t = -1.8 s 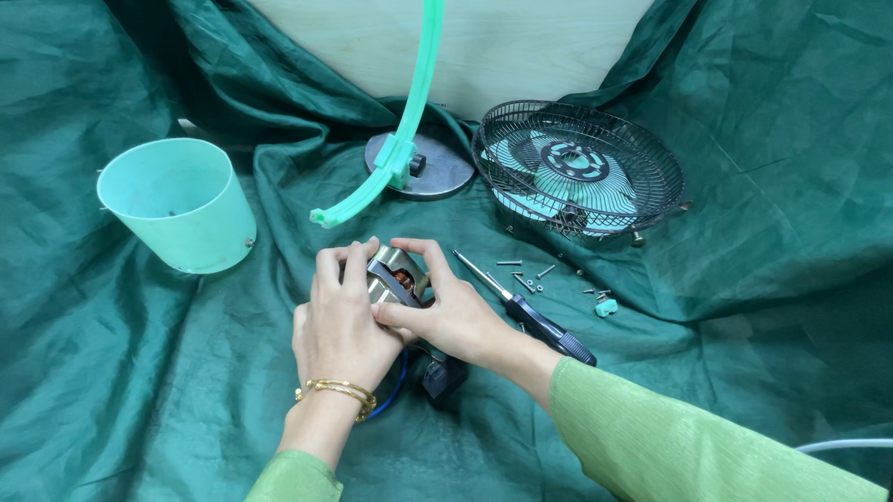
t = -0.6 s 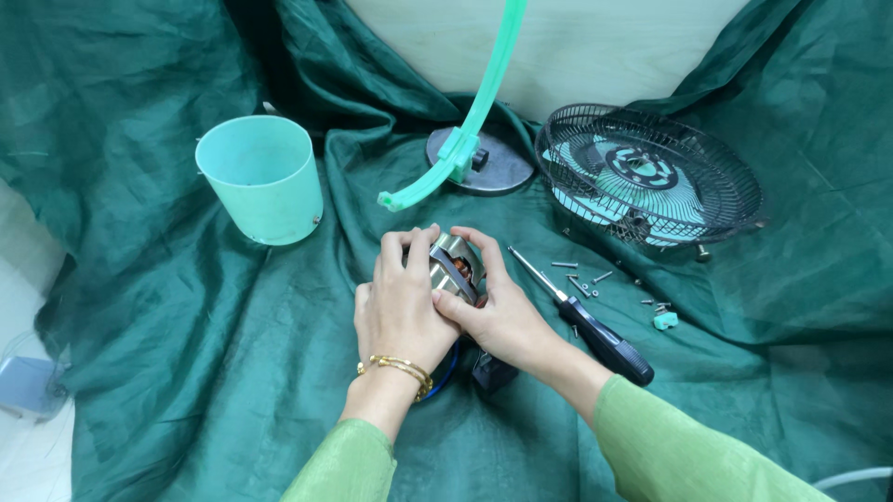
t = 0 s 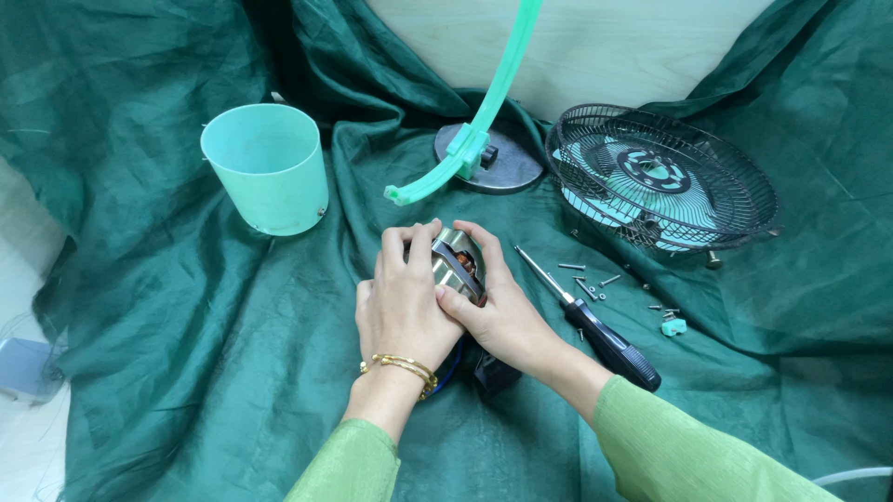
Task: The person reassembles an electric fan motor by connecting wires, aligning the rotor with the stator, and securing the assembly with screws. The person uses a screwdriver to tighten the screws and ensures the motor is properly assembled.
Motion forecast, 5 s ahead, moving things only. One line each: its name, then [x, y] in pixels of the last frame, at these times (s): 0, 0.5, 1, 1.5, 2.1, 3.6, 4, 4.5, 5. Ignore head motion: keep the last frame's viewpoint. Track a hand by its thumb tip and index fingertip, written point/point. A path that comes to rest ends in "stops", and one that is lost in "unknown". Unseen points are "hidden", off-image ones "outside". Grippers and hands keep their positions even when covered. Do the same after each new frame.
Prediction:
metal fan motor with wires: [453, 269] [453, 268] [453, 267] [453, 268] [454, 273] [459, 286] [459, 287] [454, 284] [443, 289]
long silver screw: [572, 266] [572, 266] [572, 266] [572, 266] [574, 269] [466, 249] [470, 249] hidden hidden
left hand: [459, 291]/[436, 224] [459, 293]/[433, 224] [465, 302]/[433, 219] [486, 316]/[438, 219] [485, 325]/[438, 229] [473, 328]/[450, 243] [473, 324]/[448, 242] [480, 326]/[439, 233] [459, 272]/[439, 239]
right hand: [438, 294]/[458, 223] [436, 295]/[458, 222] [439, 293]/[454, 220] [593, 265]/[582, 245] [581, 270]/[582, 266] [473, 249]/[473, 235] [476, 261]/[464, 242] [467, 261]/[450, 242] [455, 267]/[445, 241]

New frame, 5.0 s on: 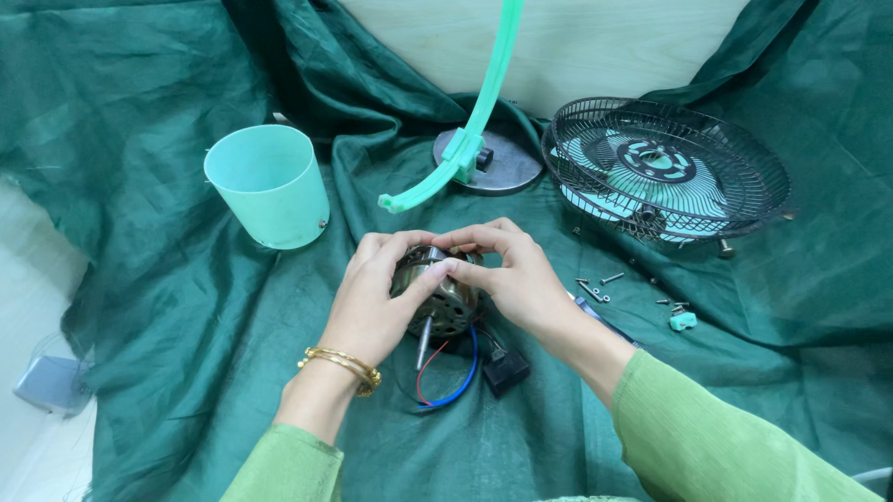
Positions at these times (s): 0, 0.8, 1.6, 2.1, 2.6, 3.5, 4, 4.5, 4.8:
metal fan motor with wires: [437, 290] [449, 283] [484, 302] [484, 307] [445, 278] [434, 294] stops
left hand: [449, 273]/[431, 241] [440, 254]/[440, 236] [491, 317]/[488, 290] [485, 331]/[483, 303] [432, 256]/[423, 246] [397, 260]/[400, 288] [396, 266]/[404, 289] [393, 287]/[396, 274] [397, 287]/[397, 277]
right hand: [448, 268]/[439, 243] [493, 263]/[485, 245] [500, 362]/[523, 316] [495, 372]/[523, 315] [500, 295]/[504, 292] [446, 257]/[443, 251] [442, 256]/[439, 260] [448, 246]/[438, 250] [446, 247]/[441, 252]

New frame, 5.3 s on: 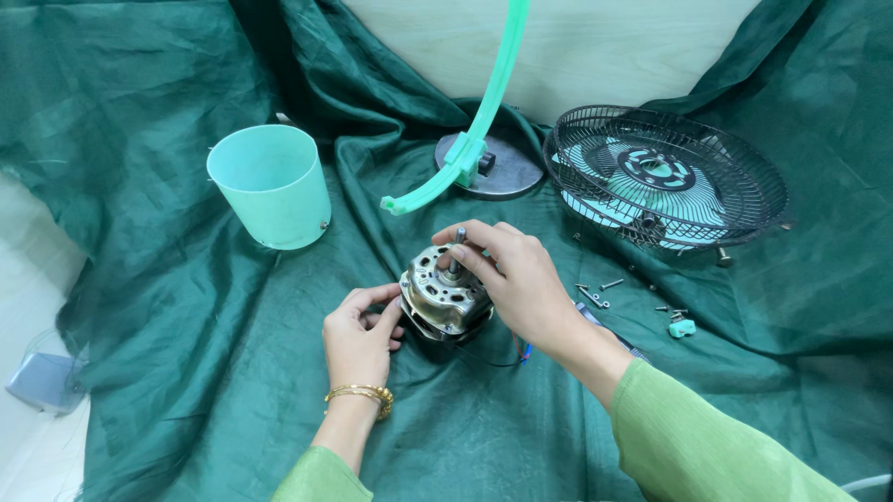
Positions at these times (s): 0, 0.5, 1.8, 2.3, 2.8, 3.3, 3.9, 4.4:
metal fan motor with wires: [446, 296] [446, 299] [448, 298] [450, 297] [451, 297] [445, 295] [451, 295] [467, 290]
left hand: [403, 296]/[402, 289] [400, 315]/[400, 311] [392, 276]/[390, 255] [408, 281]/[402, 258] [406, 290]/[406, 277] [411, 331]/[398, 270] [409, 324]/[405, 269] [414, 302]/[414, 273]
right hand: [457, 247]/[439, 241] [456, 252]/[446, 253] [460, 253]/[446, 258] [461, 256]/[446, 260] [461, 255]/[448, 261] [419, 345]/[456, 238] [454, 346]/[461, 253] [476, 334]/[469, 251]

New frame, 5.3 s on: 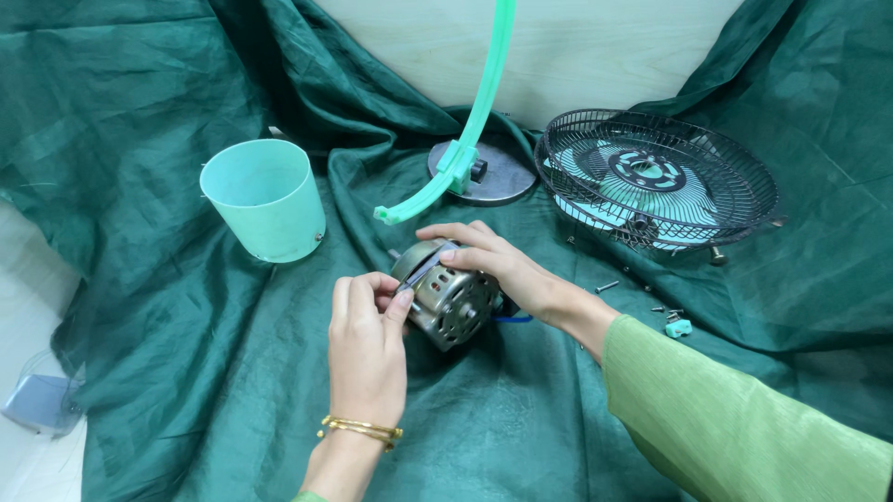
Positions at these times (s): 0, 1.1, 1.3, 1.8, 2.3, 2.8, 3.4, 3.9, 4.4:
metal fan motor with wires: [446, 293] [465, 314] [471, 314] [480, 307] [471, 305] [471, 306] [476, 301] stops
small silver nut: [603, 311] [603, 311] [603, 311] [578, 292] [506, 312] [505, 316] [508, 308] [502, 305] [513, 299]
left hand: [404, 291]/[396, 290] [452, 363]/[492, 304] [462, 355]/[491, 305] [485, 351]/[500, 311] [484, 347]/[501, 309] [483, 352]/[500, 314] [486, 349]/[501, 309] [480, 342]/[497, 309] [482, 337]/[498, 304]
right hand: [452, 256]/[426, 236] [626, 293]/[617, 277] [617, 322]/[610, 299] [588, 299]/[591, 286] [519, 320]/[517, 298] [517, 327]/[516, 309] [520, 324]/[519, 307] [516, 322]/[518, 304] [515, 314]/[520, 301]

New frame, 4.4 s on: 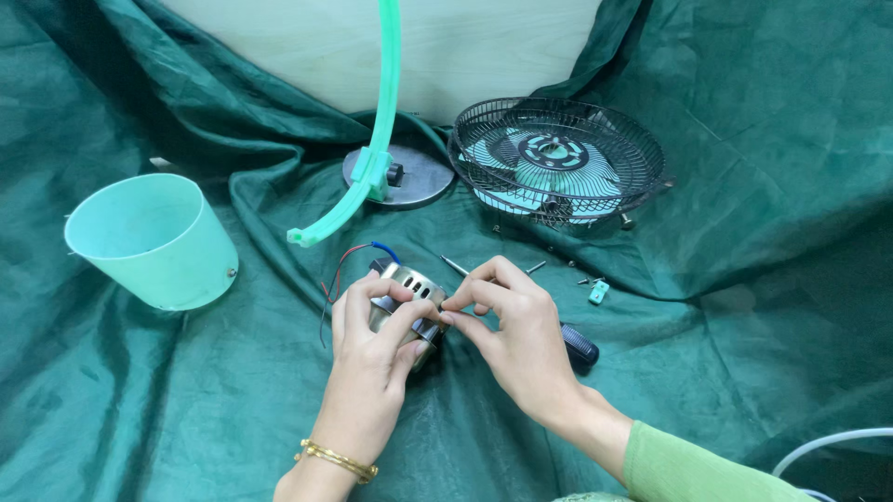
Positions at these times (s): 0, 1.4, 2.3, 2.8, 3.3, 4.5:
right hand: [449, 320]/[452, 305] [450, 313]/[456, 296] [466, 341]/[443, 296] [471, 353]/[447, 315] [466, 345]/[448, 316] [476, 374]/[454, 320]

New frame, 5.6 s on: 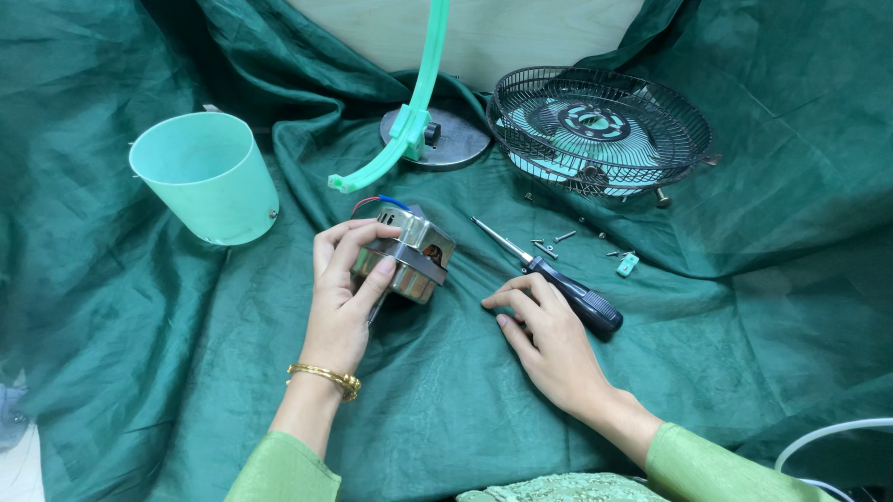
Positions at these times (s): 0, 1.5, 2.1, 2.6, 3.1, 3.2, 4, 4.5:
metal fan motor with wires: [405, 255] [352, 235] [355, 229] [395, 243] [412, 266] [414, 266] [412, 276] [410, 276]
left hand: [394, 262]/[393, 235] [352, 178]/[328, 195] [310, 197]/[359, 212] [405, 215]/[360, 198] [437, 303]/[400, 249] [436, 307]/[402, 251] [413, 319]/[401, 254] [428, 314]/[401, 242]
right hand: [503, 320]/[491, 306] [503, 321]/[493, 309] [529, 282]/[519, 269] [532, 283]/[525, 271] [543, 256]/[542, 240] [537, 261]/[536, 246] [490, 309]/[499, 299] [495, 274]/[490, 263]

